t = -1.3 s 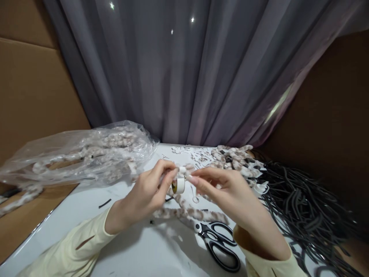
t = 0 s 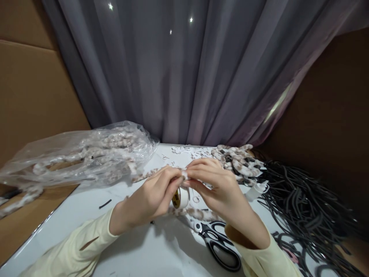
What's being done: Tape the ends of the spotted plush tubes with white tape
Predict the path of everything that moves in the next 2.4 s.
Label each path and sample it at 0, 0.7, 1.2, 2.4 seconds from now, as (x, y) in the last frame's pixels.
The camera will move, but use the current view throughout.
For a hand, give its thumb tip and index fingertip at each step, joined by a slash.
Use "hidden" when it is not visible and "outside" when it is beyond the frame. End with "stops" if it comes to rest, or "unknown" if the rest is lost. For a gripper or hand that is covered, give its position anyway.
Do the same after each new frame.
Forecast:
black and white scissors: (214, 239) (214, 239) (214, 239) (263, 233)
spotted plush tube: (180, 212) (182, 204) (175, 201) (194, 181)
left hand: (177, 181)/(183, 179) (181, 170)/(180, 176) (187, 184)/(177, 199) (184, 171)/(167, 181)
right hand: (186, 179)/(181, 179) (193, 179)/(181, 176) (194, 183)/(179, 166) (269, 252)/(274, 234)

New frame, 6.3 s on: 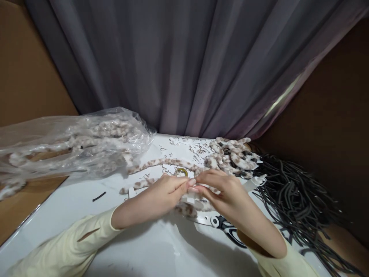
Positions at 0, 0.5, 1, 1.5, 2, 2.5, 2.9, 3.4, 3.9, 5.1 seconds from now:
spotted plush tube: (186, 208) (186, 207) (174, 206) (170, 205) (182, 205) (180, 206) (159, 234) (134, 256) outside outside
left hand: (193, 180)/(183, 198) (192, 182)/(179, 201) (187, 176)/(173, 192) (189, 171)/(175, 187) (188, 185)/(179, 195) (190, 182)/(178, 193) (160, 237)/(163, 238) (132, 231)/(121, 237) (137, 216)/(132, 228) (134, 249)/(160, 236)
right hand: (194, 185)/(190, 187) (189, 193)/(192, 202) (186, 188)/(186, 193) (186, 181)/(183, 172) (190, 188)/(188, 195) (190, 185)/(193, 195) (167, 240)/(160, 230) (170, 236)/(173, 246) (174, 254)/(181, 220) (148, 258)/(144, 252)

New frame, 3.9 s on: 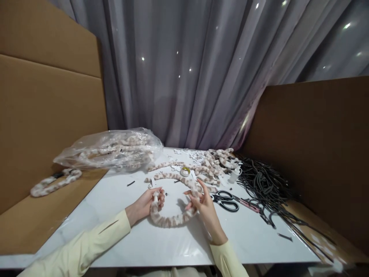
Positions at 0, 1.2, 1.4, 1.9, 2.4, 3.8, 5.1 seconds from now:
spotted plush tube: (172, 221) (169, 240) (171, 245) (169, 255) (162, 253) (148, 243) (145, 209)
left hand: (164, 187)/(163, 192) (170, 192)/(180, 195) (173, 197)/(182, 197) (171, 194)/(170, 212) (173, 196)/(172, 216) (172, 205)/(170, 211) (169, 221)/(164, 223)
right hand: (191, 193)/(192, 185) (175, 205)/(171, 205) (176, 206)/(174, 202) (174, 206)/(170, 209) (178, 210)/(168, 206) (174, 215)/(172, 220) (169, 220)/(162, 219)

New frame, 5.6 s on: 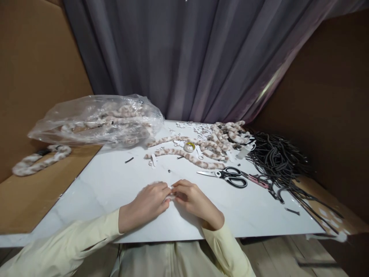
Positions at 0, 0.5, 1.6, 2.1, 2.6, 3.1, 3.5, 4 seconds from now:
white tape roll with yellow core: (189, 147) (189, 147) (188, 145) (180, 189) (161, 200) (154, 193) (155, 201) (153, 198)
spotted plush tube: (153, 185) (150, 185) (171, 185) (152, 189) (165, 181) (162, 173) (167, 175) (168, 175)
left hand: (168, 197)/(168, 200) (170, 196)/(170, 197) (169, 187)/(168, 193) (170, 171)/(165, 179) (173, 175)/(168, 184) (169, 169)/(162, 177) (172, 173)/(168, 181) (171, 174)/(165, 180)
right hand: (177, 197)/(168, 195) (176, 194)/(171, 196) (195, 150)/(190, 150) (187, 184)/(189, 190) (168, 190)/(168, 195) (155, 208)/(155, 201) (163, 190)/(160, 204) (154, 207)/(157, 202)

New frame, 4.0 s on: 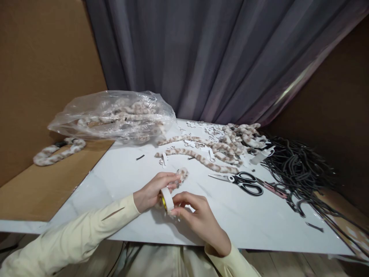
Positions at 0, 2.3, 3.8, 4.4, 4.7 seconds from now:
white tape roll with yellow core: (167, 200) (166, 207) (171, 200) (171, 195) (183, 201)
right hand: (168, 210)/(170, 205) (181, 185)/(175, 188) (190, 188)/(190, 184) (201, 181)/(198, 186) (199, 181)/(201, 186)

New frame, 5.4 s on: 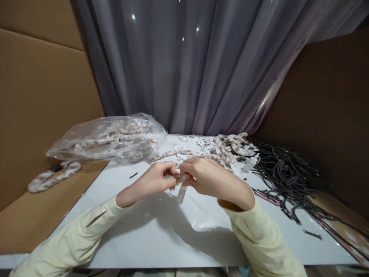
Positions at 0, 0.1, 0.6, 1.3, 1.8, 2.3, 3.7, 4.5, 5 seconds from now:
white tape roll with yellow core: (182, 194) (180, 194) (179, 195) (178, 196) (174, 185) (170, 183) (173, 184) (172, 184) (169, 188)
spotted plush tube: (178, 179) (177, 179) (177, 178) (180, 176) (166, 175) (178, 168) (168, 165) (174, 169) (183, 178)
left hand: (175, 181)/(174, 181) (174, 181)/(175, 180) (178, 181)/(173, 181) (182, 178)/(171, 181) (175, 166)/(169, 168) (173, 165)/(166, 168) (172, 165)/(172, 160) (172, 161)/(168, 171) (177, 158)/(173, 169)
right hand: (187, 178)/(187, 180) (186, 178)/(186, 179) (185, 176)/(184, 176) (180, 177)/(187, 165) (178, 162)/(182, 163) (174, 162)/(178, 166) (184, 165)/(177, 168) (179, 165)/(176, 170) (174, 164)/(176, 169)

